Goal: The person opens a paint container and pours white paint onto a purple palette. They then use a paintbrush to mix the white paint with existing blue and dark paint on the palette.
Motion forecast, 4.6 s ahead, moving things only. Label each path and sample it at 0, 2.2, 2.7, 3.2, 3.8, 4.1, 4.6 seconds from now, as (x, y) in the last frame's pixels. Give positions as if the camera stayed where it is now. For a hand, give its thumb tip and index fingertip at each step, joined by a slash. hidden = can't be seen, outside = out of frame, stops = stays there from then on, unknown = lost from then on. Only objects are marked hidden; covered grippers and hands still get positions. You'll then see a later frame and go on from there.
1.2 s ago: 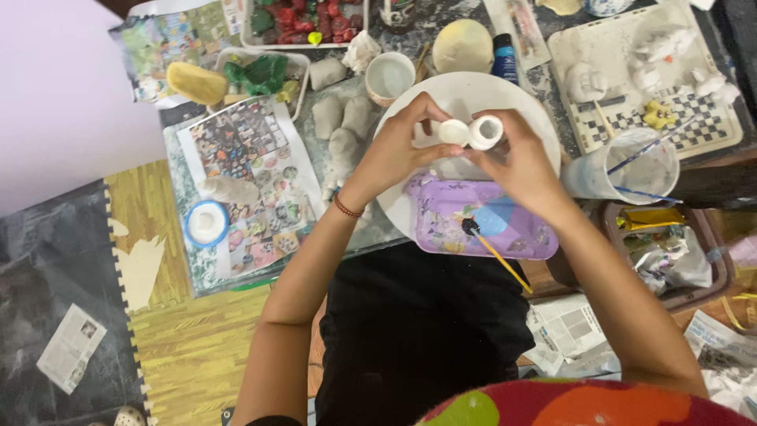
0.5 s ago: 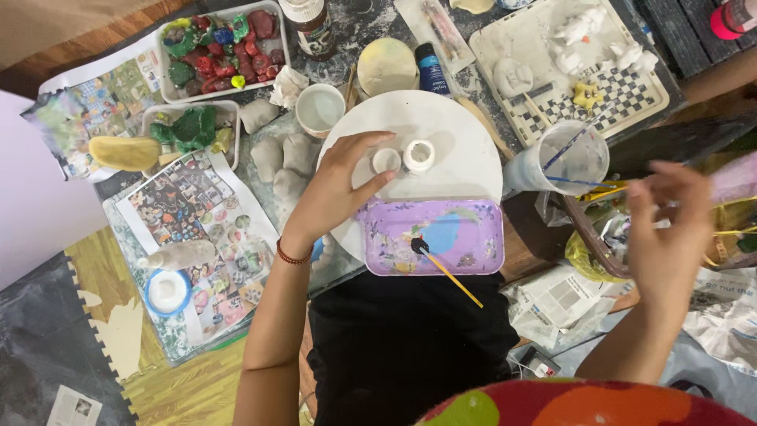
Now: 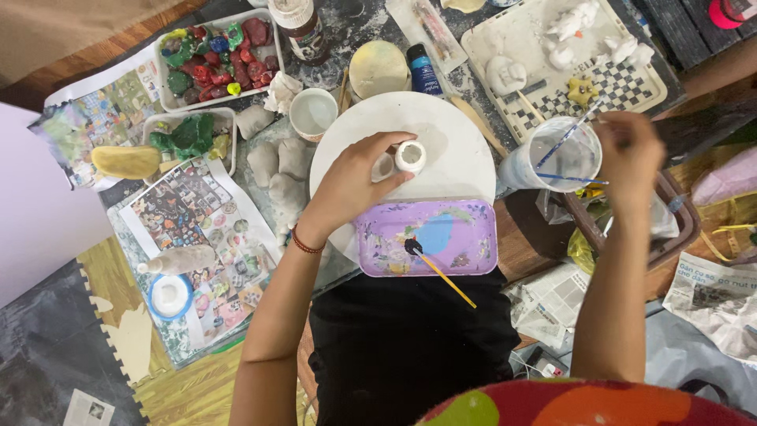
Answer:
small white paint jar: (409, 156) (409, 166) (409, 166) (409, 166) (424, 192) (435, 243) (448, 254)
yellow paintbrush with white tip: hidden hidden hidden (558, 105) (531, 233) (528, 305) (481, 289)
right hand: (606, 131)/(611, 120) outside outside (595, 102)/(565, 104) (548, 232)/(565, 240) (545, 320)/(562, 302) (475, 310)/(501, 314)

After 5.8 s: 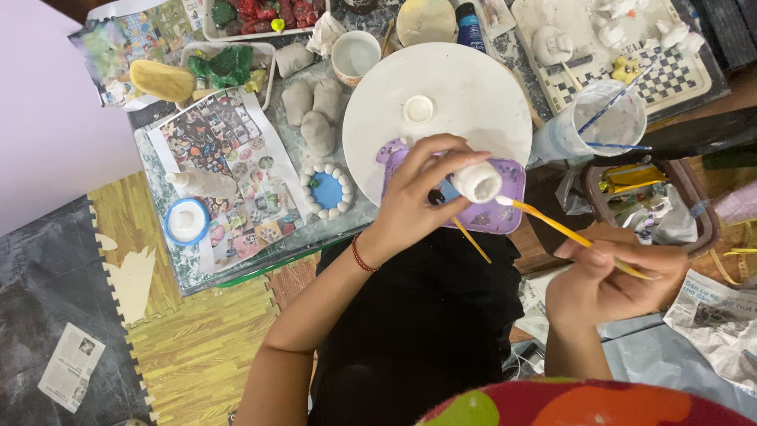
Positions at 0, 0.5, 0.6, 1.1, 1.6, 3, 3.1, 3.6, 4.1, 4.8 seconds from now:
small white paint jar: (475, 182) (426, 151) (419, 146) (415, 142) (414, 142) (431, 158) (439, 168) (468, 205) (472, 207) (436, 173)
yellow paintbrush with white tip: (574, 235) (544, 216) (540, 217) (530, 216) (525, 215) (539, 219) (545, 225) (504, 258) (513, 241) (552, 219)
left hand: (470, 199)/(482, 155) (433, 172)/(426, 125) (429, 165)/(420, 120) (425, 161)/(415, 118) (424, 160)/(414, 118) (433, 179)/(433, 133) (443, 188)/(445, 143) (470, 221)/(475, 183) (466, 222)/(479, 187) (442, 192)/(440, 151)
right hand: (598, 254)/(623, 247) (568, 213)/(574, 225) (561, 215)/(566, 226) (547, 214)/(553, 222) (540, 217)/(549, 225) (569, 227)/(570, 234) (578, 232)/(579, 237) (479, 273)/(517, 266) (492, 240)/(526, 235) (578, 226)/(583, 233)

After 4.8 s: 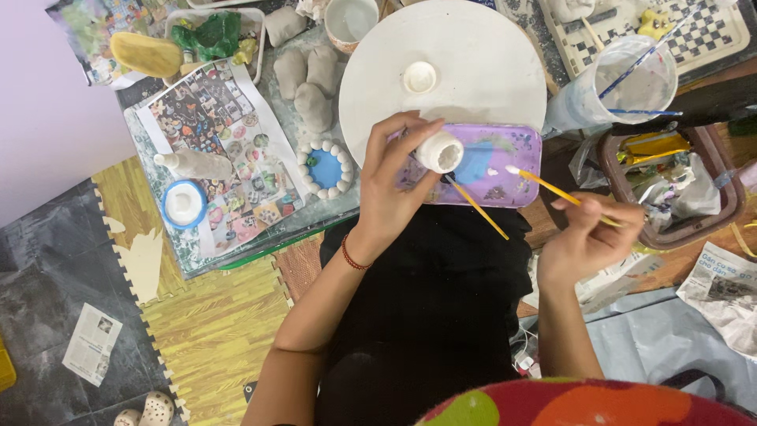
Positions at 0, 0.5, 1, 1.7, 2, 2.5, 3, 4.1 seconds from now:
small white paint jar: (438, 151) (435, 148) (431, 145) (430, 143) (429, 144) (429, 146) (440, 158) (457, 178)
yellow paintbrush with white tip: (564, 196) (538, 195) (532, 196) (525, 197) (526, 196) (535, 196) (552, 202) (502, 215)
left hand: (444, 171)/(441, 127) (439, 166)/(435, 121) (437, 163)/(433, 118) (435, 161)/(430, 117) (434, 161)/(430, 118) (435, 163)/(431, 120) (445, 177)/(435, 133) (457, 193)/(449, 162)
right hand: (592, 204)/(598, 211) (558, 198)/(565, 208) (548, 203)/(559, 209) (539, 206)/(553, 211) (540, 206)/(554, 212) (551, 205)/(562, 211) (594, 209)/(587, 215) (484, 214)/(517, 212)

